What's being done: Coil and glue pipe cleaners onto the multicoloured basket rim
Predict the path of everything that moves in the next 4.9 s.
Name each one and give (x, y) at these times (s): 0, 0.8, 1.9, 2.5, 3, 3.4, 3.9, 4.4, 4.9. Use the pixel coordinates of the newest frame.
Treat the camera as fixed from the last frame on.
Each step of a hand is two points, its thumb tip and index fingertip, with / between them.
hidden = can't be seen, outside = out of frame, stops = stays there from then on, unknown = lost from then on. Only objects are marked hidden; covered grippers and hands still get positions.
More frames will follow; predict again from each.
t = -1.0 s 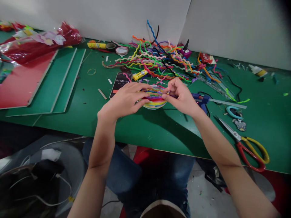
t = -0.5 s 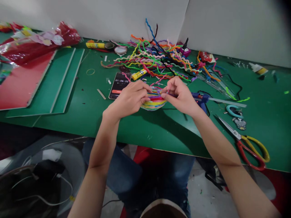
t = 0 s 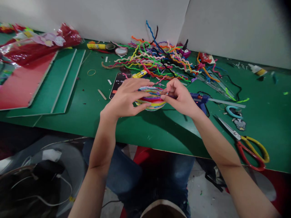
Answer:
multicoloured pipe cleaner basket: (151, 99) (151, 101) (150, 99) (150, 101) (150, 101) (150, 101) (151, 101) (150, 104) (148, 110)
purple pipe cleaner: (156, 97) (152, 98) (152, 102) (152, 104) (151, 103) (152, 102) (150, 102) (152, 96) (149, 102)
left hand: (150, 105)/(153, 98) (149, 103)/(152, 90) (151, 109)/(153, 93) (145, 108)/(153, 96) (146, 107)/(153, 98) (145, 109)/(155, 96) (154, 103)/(158, 93) (150, 101)/(147, 89) (145, 106)/(145, 96)
right hand: (159, 97)/(168, 92) (158, 99)/(167, 93) (157, 100)/(164, 95) (157, 102)/(162, 97) (157, 101)/(163, 96) (158, 101)/(163, 96) (155, 101)/(160, 96) (160, 95)/(166, 80) (157, 103)/(158, 101)

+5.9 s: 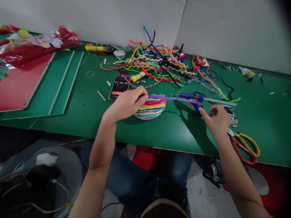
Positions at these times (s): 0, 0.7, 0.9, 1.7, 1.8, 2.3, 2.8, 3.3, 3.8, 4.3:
blue hot glue gun: (194, 99) (237, 100) (225, 103) (187, 111) (186, 110) (199, 105) (199, 106) (201, 107) stops
purple pipe cleaner: (168, 98) (171, 95) (168, 98) (170, 99) (170, 99) (168, 94) (170, 97) (166, 98) (159, 101) (159, 101)
left hand: (145, 96)/(145, 100) (147, 95)/(146, 99) (150, 97)/(148, 102) (151, 99)/(148, 103) (151, 99)/(149, 104) (147, 96)/(145, 101) (148, 98)/(145, 103) (149, 99)/(146, 104) (147, 98)/(144, 106) (147, 99)/(144, 105)
right hand: (199, 109)/(207, 112) (215, 103)/(220, 104) unknown

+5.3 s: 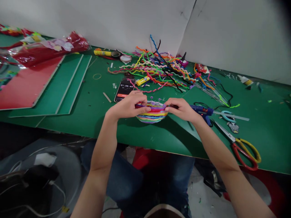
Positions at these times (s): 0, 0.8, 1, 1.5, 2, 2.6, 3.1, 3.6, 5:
multicoloured pipe cleaner basket: (152, 111) (155, 107) (155, 106) (157, 102) (157, 100) (156, 97) (156, 99) (158, 107) (159, 107)
blue hot glue gun: (204, 111) (204, 111) (204, 111) (204, 111) (204, 111) (204, 111) (204, 111) (204, 111) (190, 109)
purple pipe cleaner: (160, 107) (165, 102) (165, 102) (164, 99) (161, 97) (158, 99) (158, 99) (160, 99) (178, 91)
left hand: (151, 108)/(141, 109) (154, 99)/(154, 97) (157, 103)/(154, 97) (156, 102)/(152, 96) (155, 102)/(155, 97) (153, 101)/(153, 103) (155, 102)/(154, 104) (155, 101)/(152, 106) (156, 100)/(154, 104)
right hand: (164, 109)/(163, 109) (165, 106)/(167, 104) (164, 105)/(166, 103) (164, 104)/(166, 102) (161, 100)/(162, 99) (160, 100)/(159, 99) (158, 101)/(157, 99) (164, 97)/(163, 97) (176, 113)/(181, 113)

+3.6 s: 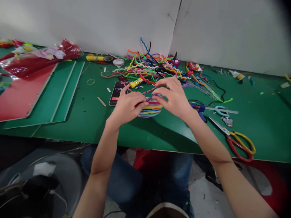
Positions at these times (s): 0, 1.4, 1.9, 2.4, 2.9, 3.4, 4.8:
blue hot glue gun: (198, 108) (181, 106) (179, 106) (188, 106) (196, 110) (202, 112) (202, 112)
purple pipe cleaner: (152, 99) (169, 90) (168, 89) (167, 89) (166, 92) (161, 96) (154, 98)
right hand: (155, 97)/(154, 97) (169, 111)/(174, 111) (168, 111)/(175, 113) (177, 111)/(181, 111) (196, 119)/(199, 117) (167, 103)/(166, 97) (158, 96)/(160, 98)

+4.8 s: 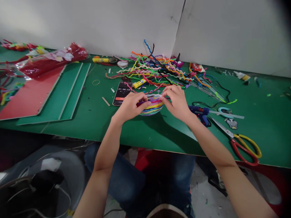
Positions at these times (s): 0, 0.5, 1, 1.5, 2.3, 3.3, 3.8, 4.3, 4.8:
multicoloured pipe cleaner basket: (151, 104) (150, 104) (146, 111) (146, 113) (156, 107) (158, 109) (158, 112) stops
purple pipe cleaner: (156, 98) (156, 101) (153, 104) (152, 107) (159, 108) (161, 104) (160, 108) stops
left hand: (150, 102)/(147, 103) (150, 104)/(144, 104) (142, 104)/(135, 105) (138, 104)/(138, 102) (156, 111)/(152, 111) (154, 105)/(158, 101) (155, 110)/(154, 110) (157, 110)/(152, 110) (156, 111)/(157, 106)
right hand: (160, 96)/(162, 98) (158, 98)/(164, 101) (159, 105)/(158, 102) (159, 111)/(159, 112) (163, 107)/(162, 109) (163, 106)/(164, 108) (160, 109)/(162, 111) stops

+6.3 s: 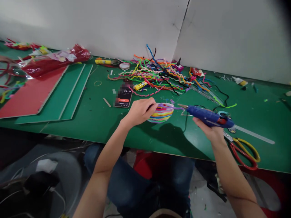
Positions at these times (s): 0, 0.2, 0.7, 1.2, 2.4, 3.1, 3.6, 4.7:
blue hot glue gun: (209, 117) (194, 116) (191, 115) (198, 113) (194, 109) (191, 111) (194, 112) (193, 113)
purple pipe cleaner: (171, 107) (165, 106) (164, 106) (163, 105) (164, 104) (164, 105) (166, 105) (168, 109)
left hand: (156, 104)/(152, 110) (156, 104)/(152, 110) (156, 104)/(152, 110) (153, 103)/(149, 109) (152, 102)/(149, 107) (152, 102)/(149, 107) (152, 101)/(148, 107) (154, 110)/(151, 110)
right hand: (192, 118)/(197, 118) (181, 119)/(190, 121) (180, 118)/(188, 121) (186, 116)/(191, 118) (185, 113)/(188, 113) (184, 115)/(187, 115) (190, 120)/(199, 116) (182, 110)/(180, 113)

